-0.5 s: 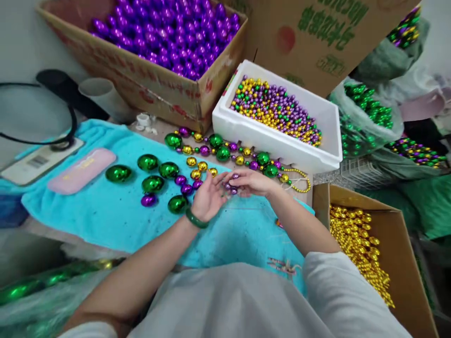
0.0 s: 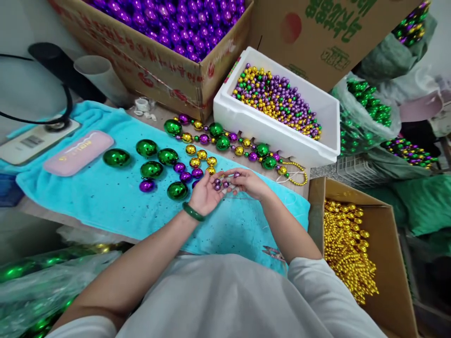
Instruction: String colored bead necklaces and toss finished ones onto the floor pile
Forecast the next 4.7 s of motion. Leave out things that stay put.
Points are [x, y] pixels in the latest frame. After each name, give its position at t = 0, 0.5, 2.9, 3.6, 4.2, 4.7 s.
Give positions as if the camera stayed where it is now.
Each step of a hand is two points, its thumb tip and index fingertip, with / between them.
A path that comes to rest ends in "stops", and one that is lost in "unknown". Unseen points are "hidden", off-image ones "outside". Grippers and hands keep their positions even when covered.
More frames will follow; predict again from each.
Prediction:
handful of small purple beads: [223, 184] [235, 177] [231, 179] stops
left hand: [208, 169]/[223, 171] [232, 172]/[234, 171] unknown
right hand: [228, 181]/[224, 174] [228, 182]/[226, 175] [284, 124]/[281, 122] unknown

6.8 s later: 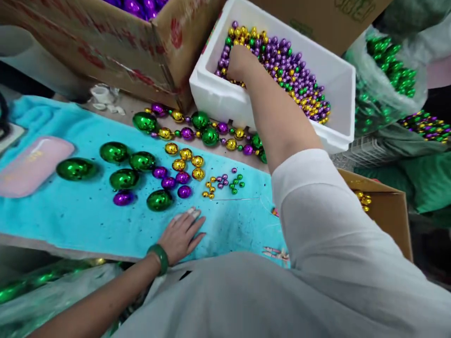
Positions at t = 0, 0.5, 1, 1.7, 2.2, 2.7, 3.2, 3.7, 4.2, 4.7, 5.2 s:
long needle with thread: [236, 200] [236, 200] [238, 200] [268, 221] [260, 231] [247, 239] [245, 234] [257, 216] [239, 206] [238, 207] [237, 209]
small green bead: hidden hidden hidden hidden [235, 193] [219, 201] [218, 211] [264, 226] [249, 214] [251, 215] [250, 219]
medium purple bead: [185, 192] [185, 192] [185, 192] [185, 192] [185, 192] hidden hidden hidden [188, 192] [200, 185] [203, 184]
left hand: [202, 232]/[205, 217] [202, 232]/[205, 217] [202, 233]/[203, 216] [226, 213]/[230, 205] [232, 196]/[236, 190] [215, 203]/[221, 196] [219, 216]/[218, 204] [201, 198]/[204, 195] [189, 198]/[191, 188] [204, 191]/[206, 179] [210, 191]/[207, 175]

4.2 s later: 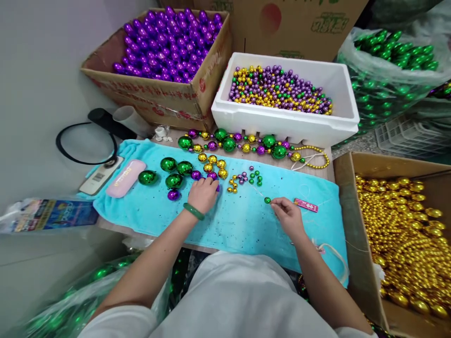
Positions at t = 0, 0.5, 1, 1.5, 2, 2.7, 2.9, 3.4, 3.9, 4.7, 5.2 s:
long needle with thread: [257, 192] [257, 194] [255, 194] [254, 193] [254, 193] [254, 194] [253, 194] [258, 197] [258, 199] [257, 201] [252, 196]
medium purple bead: [216, 188] [224, 182] [227, 176] [230, 177] [233, 176] [233, 179] [232, 180] [239, 185] [240, 189] [258, 202] [257, 200]
left hand: [217, 191]/[218, 185] [228, 185]/[229, 177] [232, 178]/[229, 169] [234, 182]/[235, 172] [236, 180]/[229, 164] [239, 184]/[231, 173] [237, 183]/[231, 173] [244, 194]/[238, 178] [247, 200]/[239, 181] [232, 188]/[233, 184] [226, 180]/[226, 176]

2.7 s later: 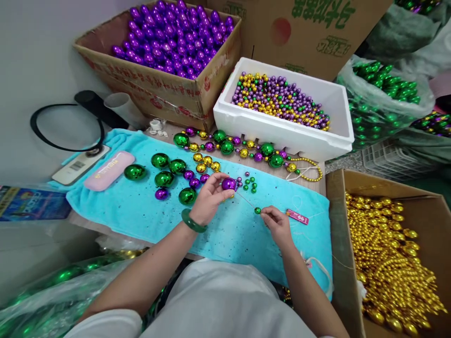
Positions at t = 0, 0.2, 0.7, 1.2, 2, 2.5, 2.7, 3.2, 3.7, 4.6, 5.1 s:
long needle with thread: [247, 201] [247, 201] [251, 205] [251, 207] [250, 209] [245, 203] [245, 203] [246, 201] [234, 208] [235, 208] [239, 208]
small green bead: [258, 210] [258, 210] [261, 212] [260, 214] [261, 216] [261, 215] [261, 215] [258, 212] [251, 217] stops
medium purple bead: [229, 185] [228, 185] [235, 192] [237, 197] [251, 210] [251, 208] [251, 208] [251, 204] [240, 210] [241, 210] [245, 210]
small gold bead: hidden hidden hidden hidden [228, 191] [222, 184] [222, 184] [244, 198] [230, 206] [231, 206] [236, 205]
large green bead: [187, 196] [187, 196] [187, 196] [187, 196] [187, 196] [187, 196] [187, 196] [190, 196] [191, 189] [206, 193] [220, 199]
left hand: [235, 191]/[228, 178] [233, 189]/[227, 178] [239, 202]/[235, 184] [243, 209]/[236, 188] [227, 193]/[227, 189] [221, 185]/[222, 181] [220, 184]/[220, 181] [209, 197]/[200, 183] [191, 192]/[191, 184] [212, 204]/[203, 184] [222, 208]/[212, 184]
right hand: [261, 214]/[261, 215] [261, 214]/[261, 216] [264, 215]/[264, 217] [260, 215]/[260, 217] [264, 219]/[264, 221] [264, 218]/[264, 221] [265, 218]/[264, 220] [258, 215]/[259, 216] [254, 220]/[254, 223] [257, 220]/[255, 223] [256, 218]/[256, 220]

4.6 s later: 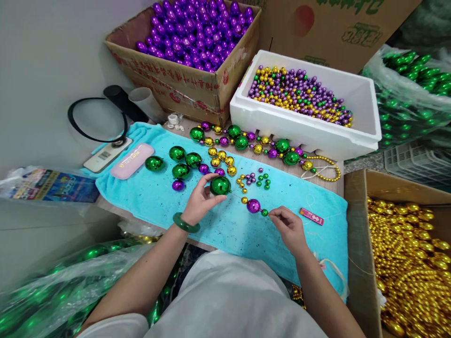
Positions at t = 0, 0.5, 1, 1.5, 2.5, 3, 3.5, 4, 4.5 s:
long needle with thread: [249, 203] [252, 203] hidden hidden hidden hidden [236, 193] [211, 185] [262, 191]
small green bead: [264, 212] [266, 211] [271, 215] [270, 213] [267, 212] [268, 211] [280, 208] [290, 227] hidden
medium purple bead: [254, 206] [257, 206] [263, 209] [262, 207] [260, 207] [261, 205] [269, 204] [279, 217] hidden
small gold bead: [245, 200] [249, 200] [258, 206] [257, 203] [257, 203] [257, 202] [264, 201] hidden hidden
large green bead: [221, 186] [235, 192] [246, 198] [243, 194] [243, 192] [244, 193] [254, 198] [268, 205] [268, 205]
left hand: [227, 197]/[219, 177] [239, 201]/[228, 178] [253, 210]/[239, 180] [251, 204]/[237, 181] [250, 202]/[239, 183] [251, 200]/[242, 182] [241, 189]/[242, 189] [206, 177]/[207, 178] [245, 176]/[247, 173]
right hand: [271, 216]/[269, 219] [269, 215]/[270, 216] [270, 214]/[270, 215] [269, 214]/[270, 214] [265, 214]/[266, 213] [269, 213]/[268, 203] [287, 210]/[282, 202] [246, 206]/[241, 205] [269, 203]/[266, 201]

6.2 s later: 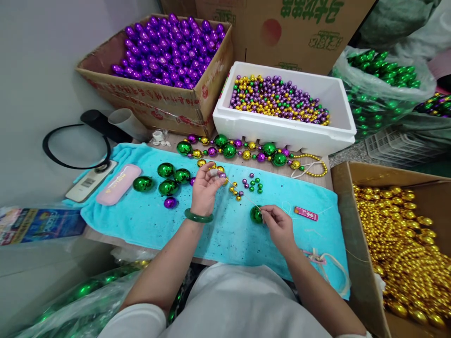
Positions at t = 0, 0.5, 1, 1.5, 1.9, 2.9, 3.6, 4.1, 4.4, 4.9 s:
long needle with thread: [245, 195] [248, 194] [248, 194] [246, 192] [249, 194] [261, 187] [246, 187] [245, 188] [250, 184] [232, 195]
large green bead: [257, 214] [259, 213] [263, 212] [262, 213] [262, 212] [272, 211] [269, 213] [267, 213] [261, 213] [257, 219]
small purple bead: [223, 176] [259, 204] [262, 205] [261, 204] [262, 204] [272, 203] [267, 205] [265, 206] [264, 205] [257, 212]
medium gold bead: hidden [221, 170] [220, 171] [222, 173] [231, 180] [266, 192] [258, 196] [256, 197] [257, 195] [247, 205]
small green bead: hidden hidden hidden hidden hidden [252, 181] [229, 172] [227, 173] [252, 187] [237, 198]
left hand: [222, 176]/[213, 164] [228, 182]/[226, 177] [217, 168]/[218, 168] [225, 174]/[220, 167] [234, 186]/[226, 168] [251, 183]/[254, 180] [229, 173]/[231, 167] [231, 178]/[228, 165] [215, 177]/[214, 173] [205, 184]/[208, 178]
right hand: [262, 211]/[259, 212] [264, 209]/[262, 209] [268, 209]/[266, 211] [266, 208]/[263, 210] [267, 207]/[264, 209] [277, 207]/[274, 209] [272, 209]/[270, 211] [269, 209]/[268, 211] [267, 208]/[266, 210] [262, 214]/[261, 217]

